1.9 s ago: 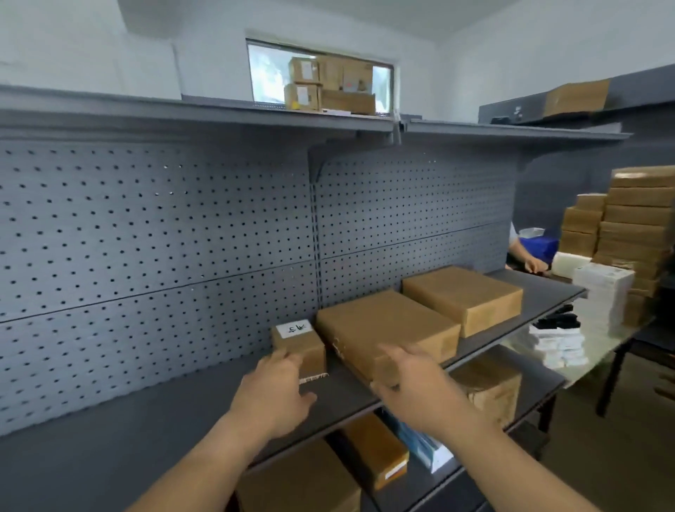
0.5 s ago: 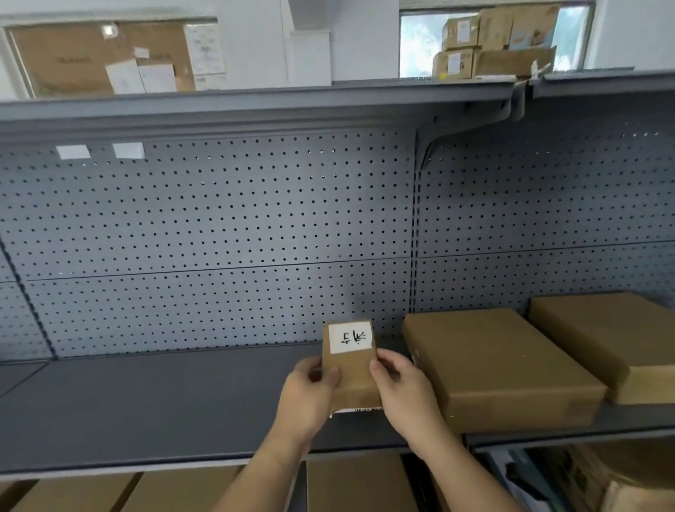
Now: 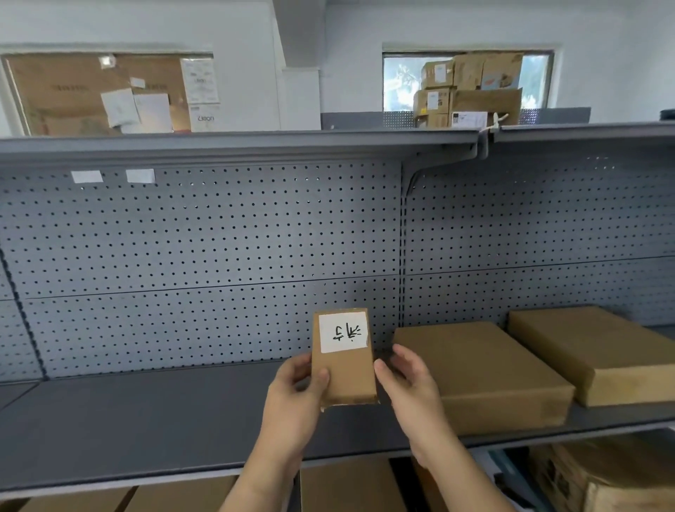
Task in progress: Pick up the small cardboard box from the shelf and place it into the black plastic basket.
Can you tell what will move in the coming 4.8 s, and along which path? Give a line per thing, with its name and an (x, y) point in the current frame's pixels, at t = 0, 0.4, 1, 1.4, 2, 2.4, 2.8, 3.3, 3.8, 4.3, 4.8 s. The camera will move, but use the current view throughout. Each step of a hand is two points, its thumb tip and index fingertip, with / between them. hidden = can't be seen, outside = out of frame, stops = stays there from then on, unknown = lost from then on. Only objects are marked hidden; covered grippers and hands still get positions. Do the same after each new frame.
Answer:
small cardboard box with white shipping label: (344, 357) (343, 353) (346, 349) (351, 354) (347, 355) (336, 340) (353, 347) (341, 322) (351, 323) (293, 335) outside
left hand: (321, 368)/(320, 356) (319, 372)/(318, 350) (327, 365)/(324, 355) (323, 358)/(319, 338) (320, 355)/(297, 321) (313, 348)/(301, 327) (317, 348)/(302, 311) (328, 325)/(316, 303) (329, 329)/(325, 308) (239, 361)/(235, 328) outside
right hand: (377, 362)/(387, 343) (363, 365)/(370, 351) (379, 355)/(373, 345) (360, 363)/(366, 342) (359, 376)/(372, 343) (365, 362)/(391, 323) (365, 353)/(372, 308) (351, 331)/(367, 297) (362, 332)/(372, 305) (306, 339)/(314, 311) outside

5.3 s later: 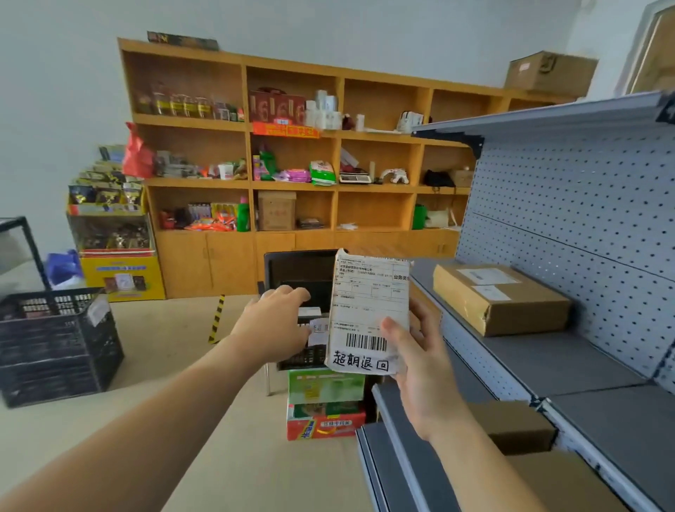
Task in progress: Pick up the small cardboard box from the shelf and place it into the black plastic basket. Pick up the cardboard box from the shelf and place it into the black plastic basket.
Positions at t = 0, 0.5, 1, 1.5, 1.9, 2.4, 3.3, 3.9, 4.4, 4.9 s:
small cardboard box with white shipping label: (369, 314) (350, 253) (330, 242) (317, 250) (318, 281) (313, 316) (311, 332) (311, 326) hidden hidden
left hand: (313, 324)/(310, 290) (307, 274)/(303, 253) (300, 262)/(296, 249) (295, 267)/(294, 260) (298, 286)/(296, 288) (306, 311)/(304, 315) (298, 335)/(304, 333) (301, 325)/(307, 324) (311, 235)/(312, 232) (373, 224)/(382, 218)
right hand: (384, 329)/(394, 299) (357, 252)/(363, 246) (336, 243)/(340, 237) (321, 251)/(326, 247) (320, 281)/(324, 279) (317, 312)/(320, 317) (317, 326)/(319, 328) (313, 324)/(310, 324) (319, 230)/(321, 226) (379, 224)/(392, 217)

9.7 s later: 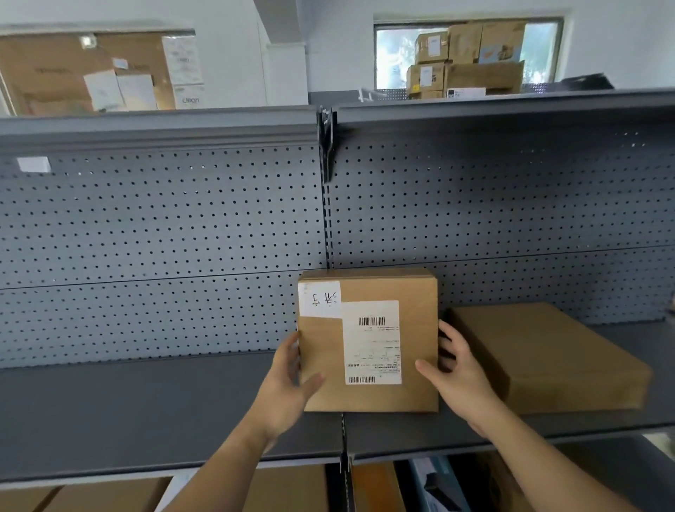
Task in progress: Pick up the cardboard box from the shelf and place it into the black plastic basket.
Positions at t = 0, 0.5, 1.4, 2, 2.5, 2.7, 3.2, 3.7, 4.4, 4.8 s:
flat cardboard box with corner label 济宁: (368, 342) (368, 378) (364, 385) (370, 402) (371, 404) (369, 405) (351, 354) (356, 346) (351, 352) (337, 373)
left hand: (321, 376)/(300, 333) (305, 382)/(297, 362) (296, 349)/(286, 340) (298, 359)/(281, 350) (300, 367)/(294, 372) (309, 374)/(311, 387) (272, 377)/(276, 368) (258, 398)/(257, 373) (266, 396)/(262, 372) (273, 389)/(272, 376)
right hand: (416, 362)/(436, 318) (421, 367)/(426, 347) (392, 406)/(426, 376) (421, 407)/(453, 381) (452, 385)/(462, 391) (436, 385)/(440, 391) (423, 355)/(433, 328) (459, 374)/(453, 335) (443, 372)/(437, 339) (399, 368)/(403, 358)

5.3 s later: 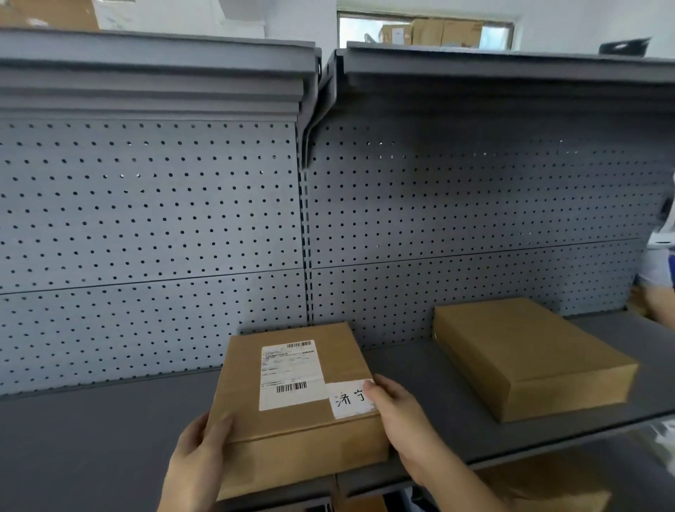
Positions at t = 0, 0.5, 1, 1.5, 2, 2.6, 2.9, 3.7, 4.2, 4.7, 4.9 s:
flat cardboard box with corner label 济宁: (298, 404) (313, 398) stops
flat cardboard box with label 汶上: (530, 355) (530, 355) (530, 355) (536, 363) (543, 360) (602, 341) (624, 331) (589, 337) (644, 314) (591, 291) (617, 297)
left hand: (228, 410)/(214, 409) (370, 362)/(342, 342) (532, 362)/(497, 336) (507, 371)/(468, 361) (526, 395)/(485, 368) (572, 287)/(520, 318) (581, 277)/(501, 262) (533, 333)/(490, 292) (599, 313)/(552, 250) (520, 309)/(487, 286) (547, 317)/(505, 297)
right hand: (366, 377)/(370, 371) (440, 360)/(440, 340) (580, 350)/(567, 327) (601, 356)/(595, 336) (613, 375)/(601, 338) (661, 331)/(631, 284) outside/(641, 264) (654, 339)/(619, 278) (645, 284)/(621, 224) outside/(655, 251) outside/(638, 274)

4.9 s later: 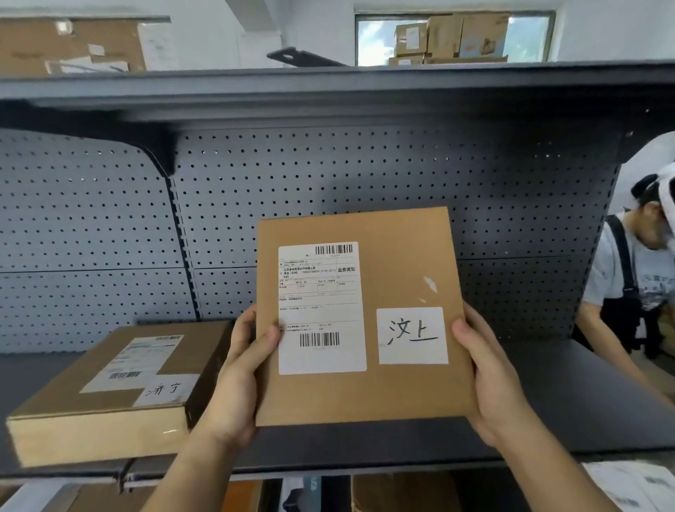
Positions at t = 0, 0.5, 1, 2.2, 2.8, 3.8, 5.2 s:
flat cardboard box with label 汶上: (361, 318) (365, 320) (358, 367) (311, 394) hidden hidden hidden
left hand: (286, 332)/(281, 309) (279, 345)/(285, 311) (296, 360)/(298, 358) outside unknown
right hand: (454, 323)/(445, 296) (458, 329)/(441, 305) (422, 359)/(416, 354) (105, 476)/(112, 430) outside outside outside

